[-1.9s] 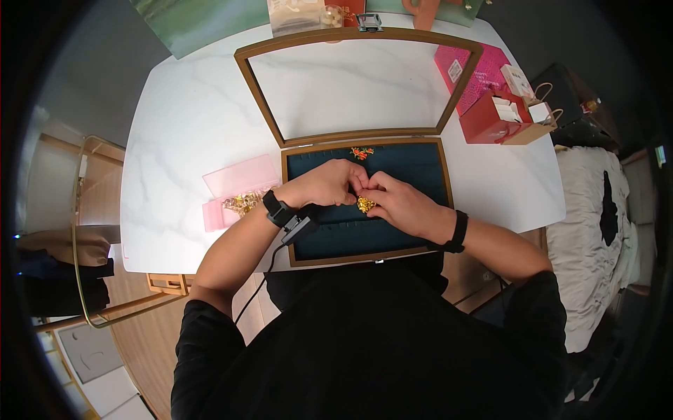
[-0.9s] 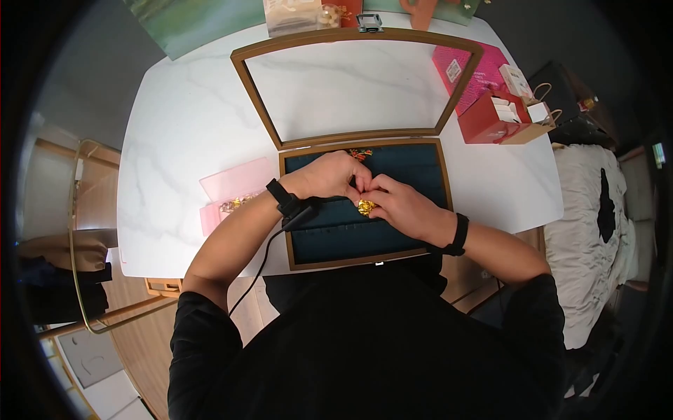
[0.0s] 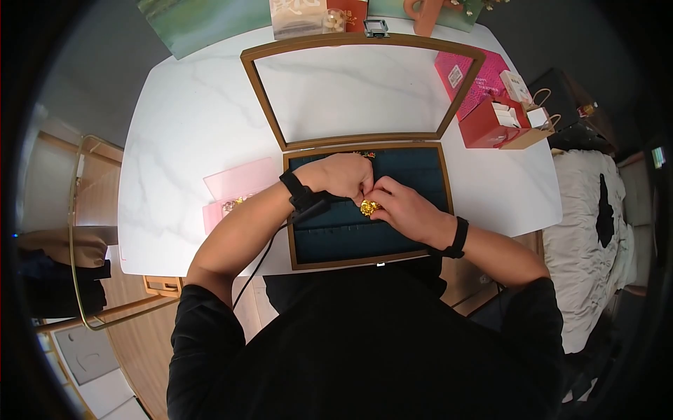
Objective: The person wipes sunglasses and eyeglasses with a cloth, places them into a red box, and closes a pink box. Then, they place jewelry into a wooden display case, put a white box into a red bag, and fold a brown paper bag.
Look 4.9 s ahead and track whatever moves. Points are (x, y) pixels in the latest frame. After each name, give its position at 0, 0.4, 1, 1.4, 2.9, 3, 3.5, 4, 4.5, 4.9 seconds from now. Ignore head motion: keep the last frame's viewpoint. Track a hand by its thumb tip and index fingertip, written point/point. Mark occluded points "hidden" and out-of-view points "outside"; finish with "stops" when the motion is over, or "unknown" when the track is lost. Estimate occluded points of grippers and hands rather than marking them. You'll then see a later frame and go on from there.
gold flower brooch: (369, 208) (383, 209) (397, 207) (383, 218) (367, 211) (369, 212) (369, 217) (367, 213) (368, 204) (367, 203)
left hand: (356, 205)/(361, 198) (360, 206)/(370, 199) (364, 213)/(366, 208) (359, 205)/(363, 204) (361, 207)/(365, 205) (360, 207)/(366, 206) (349, 213)/(370, 210) (349, 212)/(377, 196) (363, 209)/(373, 197) (359, 207)/(369, 194)
right hand: (373, 218)/(369, 203) (384, 219)/(383, 204) (397, 215)/(400, 201) (388, 224)/(384, 215) (372, 220)/(372, 209) (374, 221)/(374, 210) (378, 227)/(376, 216) (374, 221)/(376, 211) (377, 203)/(375, 198) (375, 198)/(371, 194)

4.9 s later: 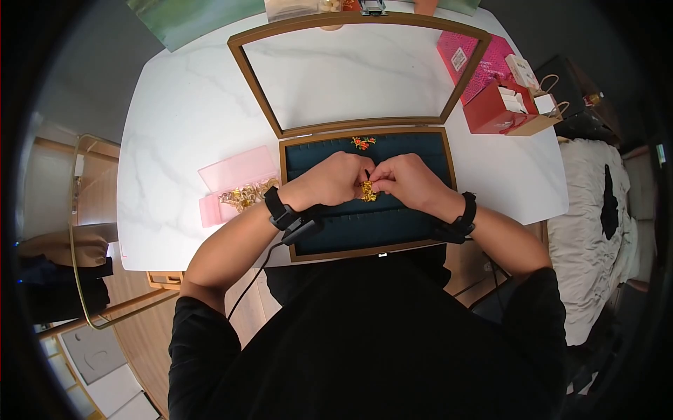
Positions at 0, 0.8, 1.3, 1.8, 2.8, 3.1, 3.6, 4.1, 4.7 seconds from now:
left hand: (359, 195)/(370, 181) (361, 201)/(362, 185) (360, 204)/(360, 191) (363, 210)/(367, 187) (369, 211)/(369, 190) (368, 210)/(371, 191) (368, 211)/(368, 194) (370, 212)/(374, 192) (368, 212)/(373, 192)
right hand: (376, 185)/(373, 181) (375, 189)/(374, 183) (376, 194)/(376, 188) (382, 195)/(379, 187) (388, 193)/(384, 187) stops

